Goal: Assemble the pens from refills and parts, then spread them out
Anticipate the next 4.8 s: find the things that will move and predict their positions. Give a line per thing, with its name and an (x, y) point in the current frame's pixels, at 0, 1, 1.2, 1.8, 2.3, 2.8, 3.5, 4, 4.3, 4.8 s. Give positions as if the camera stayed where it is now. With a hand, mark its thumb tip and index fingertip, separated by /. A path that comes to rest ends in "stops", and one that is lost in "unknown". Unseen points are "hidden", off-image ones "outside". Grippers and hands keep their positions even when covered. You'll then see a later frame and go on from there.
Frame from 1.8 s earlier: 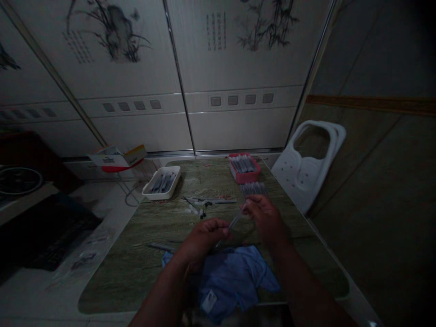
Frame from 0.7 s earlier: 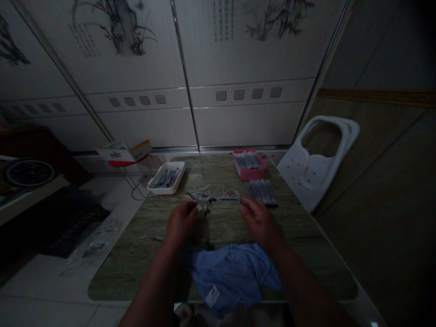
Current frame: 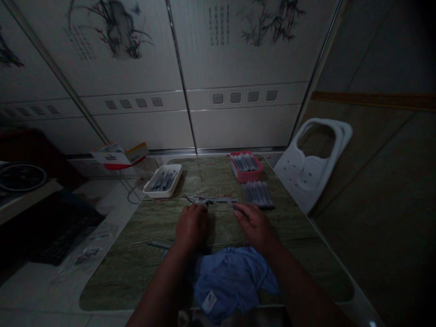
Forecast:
clear gel pen: (238, 210) (224, 216) (224, 217) (224, 217) (226, 216) (224, 218) stops
right hand: (237, 213)/(231, 205) (228, 223)/(222, 217) (228, 223)/(222, 218) (228, 223)/(222, 218) (229, 223)/(224, 220) stops

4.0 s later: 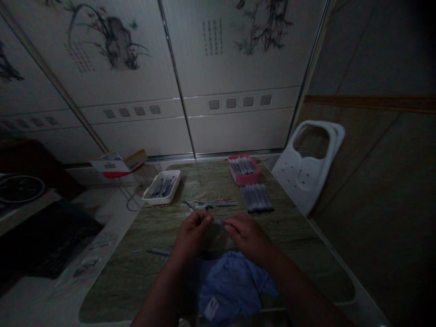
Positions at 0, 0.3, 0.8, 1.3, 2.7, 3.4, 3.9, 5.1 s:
clear gel pen: (223, 223) (223, 223) (222, 224) (221, 227) (241, 220) (239, 219) (236, 217) (233, 218)
small clear pen cap: hidden hidden hidden hidden hidden (201, 219) (211, 223) hidden
left hand: (213, 217)/(211, 221) (211, 216)/(209, 221) (211, 217)/(210, 220) (211, 222)/(213, 220) (187, 222)/(190, 211) (202, 225)/(202, 218) (210, 221)/(207, 217) (216, 233)/(219, 221)
right hand: (227, 228)/(221, 227) (227, 228)/(221, 226) (227, 229)/(221, 227) (227, 231)/(227, 242) (240, 210)/(239, 214) (238, 212)/(238, 216) (241, 212)/(243, 211) (233, 215)/(238, 216)

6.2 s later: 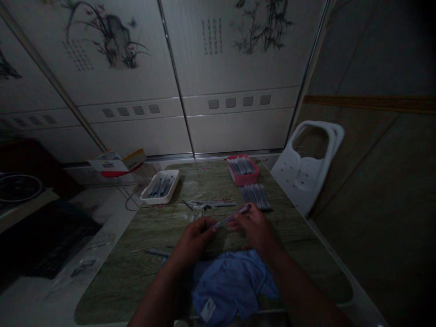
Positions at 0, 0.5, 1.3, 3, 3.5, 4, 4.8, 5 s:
clear gel pen: (230, 218) (219, 224) (217, 227) (239, 203) (249, 193) (248, 196) hidden hidden
clear pen barrel: (223, 204) (223, 204) (223, 204) (223, 204) (223, 204) (223, 204) (234, 226) (226, 230)
left hand: (218, 229)/(217, 230) (205, 217)/(209, 218) (208, 218)/(212, 220) (245, 198)/(240, 203) (256, 191)/(253, 192) (247, 195)/(247, 193) (225, 224)/(226, 218) (206, 233)/(209, 225)
right hand: (234, 213)/(239, 213) (232, 224)/(234, 225) (227, 232)/(229, 232) (291, 194)/(287, 199) (288, 194)/(286, 198) (286, 194)/(285, 200) (262, 200)/(260, 205) (263, 201)/(261, 207)

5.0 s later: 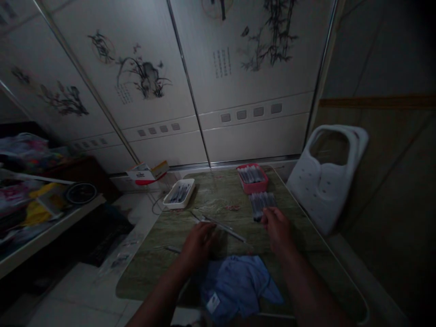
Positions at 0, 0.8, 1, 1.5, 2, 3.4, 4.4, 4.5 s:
clear pen barrel: (234, 234) (234, 234) (234, 234) (234, 234) (234, 234) (228, 233) (180, 240) (180, 240)
left hand: (213, 234)/(216, 227) (177, 249)/(177, 240) (185, 235)/(187, 228) (207, 225)/(212, 221) (188, 226)/(188, 221) (170, 237)/(174, 235) (174, 238)/(179, 241) (175, 238)/(179, 241)
right hand: (265, 208)/(264, 213) (261, 211)/(261, 216) (260, 211)/(260, 215) (260, 211)/(259, 216) (252, 217)/(251, 221) (236, 241)/(238, 240) (238, 246)/(234, 236) (237, 248)/(233, 236)

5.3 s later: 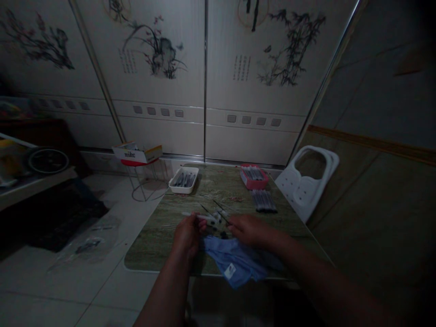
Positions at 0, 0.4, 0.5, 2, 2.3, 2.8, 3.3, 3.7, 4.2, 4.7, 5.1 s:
clear pen barrel: (200, 217) (199, 218) (199, 217) (202, 220) (203, 218) (203, 219) (210, 217) (209, 216) (212, 216) stops
thin pen refill: (225, 220) (220, 227) (218, 227) hidden hidden hidden hidden hidden hidden hidden hidden
left hand: (196, 214)/(198, 215) (194, 214)/(196, 215) (194, 214)/(197, 215) (203, 216)/(205, 217) (204, 216)/(206, 217) (204, 216)/(205, 217) (207, 216)/(207, 216) (207, 215)/(207, 216) (208, 215)/(208, 216) stops
right hand: (230, 229)/(232, 232) (229, 240)/(232, 246) (229, 240)/(232, 247) unknown

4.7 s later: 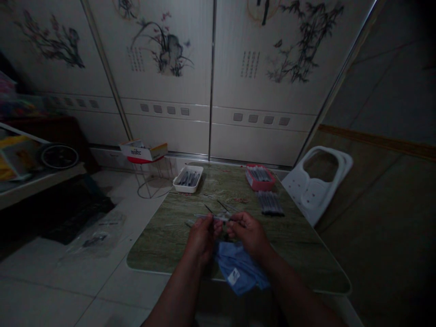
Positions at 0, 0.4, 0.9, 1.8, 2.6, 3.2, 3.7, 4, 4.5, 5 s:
clear pen barrel: (217, 218) (219, 217) (220, 218) (221, 218) (220, 219) (223, 219) (227, 220) (230, 219) (247, 212) (256, 212)
left hand: (212, 216)/(212, 218) (215, 216)/(214, 217) (216, 216)/(215, 217) (217, 215)/(217, 217) (219, 214)/(221, 218) (221, 216)/(222, 216) (227, 216)/(227, 216) (229, 215)/(229, 215) (213, 210)/(211, 208) (222, 215)/(222, 211)
right hand: (229, 222)/(232, 221) (235, 215)/(233, 229) (238, 215)/(235, 230) (238, 216)/(236, 231) (239, 219)/(239, 233) (244, 215)/(241, 231) (244, 217)/(244, 230) (244, 215)/(243, 225) (261, 209)/(261, 215) (271, 210)/(269, 215)

